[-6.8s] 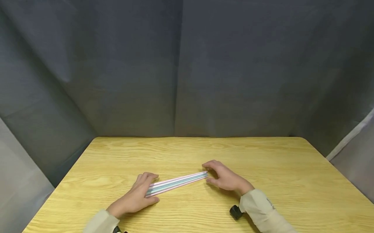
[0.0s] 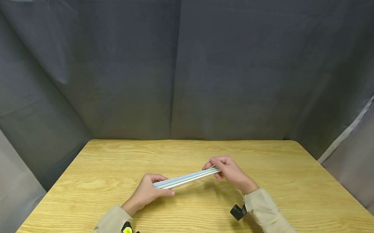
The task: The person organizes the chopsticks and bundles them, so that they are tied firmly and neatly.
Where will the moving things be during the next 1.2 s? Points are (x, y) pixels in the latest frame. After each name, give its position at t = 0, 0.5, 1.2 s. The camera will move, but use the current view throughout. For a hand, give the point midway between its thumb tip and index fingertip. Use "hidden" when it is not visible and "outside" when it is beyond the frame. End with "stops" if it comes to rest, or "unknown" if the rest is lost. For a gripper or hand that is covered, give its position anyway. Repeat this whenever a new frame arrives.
right hand: (213, 162) (215, 159) (226, 156)

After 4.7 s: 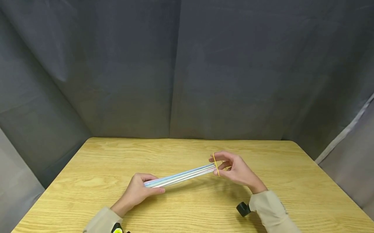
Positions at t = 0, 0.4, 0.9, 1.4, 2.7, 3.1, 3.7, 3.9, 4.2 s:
bunch of pastel chopsticks: (180, 177) (180, 177) (181, 178) (183, 177) (183, 167) (183, 167) (185, 171) (187, 173) (187, 177)
yellow rubber band: (216, 165) (213, 167) (210, 170) (210, 173) (201, 168) (204, 165) (214, 167) (220, 167) (221, 172)
left hand: (170, 185) (170, 185) (171, 185) (173, 185) (178, 182) (179, 180) (178, 184) stops
right hand: (217, 164) (213, 165) (210, 168) (208, 168) (205, 160) (207, 159) (220, 154) (223, 154) (226, 157)

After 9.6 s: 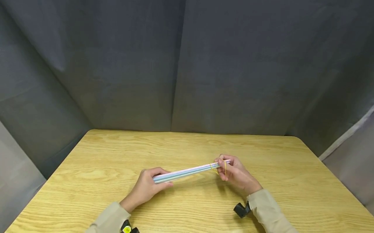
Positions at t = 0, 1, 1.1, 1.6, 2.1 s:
yellow rubber band: (219, 168) (214, 168) (214, 167) (214, 167) (211, 168)

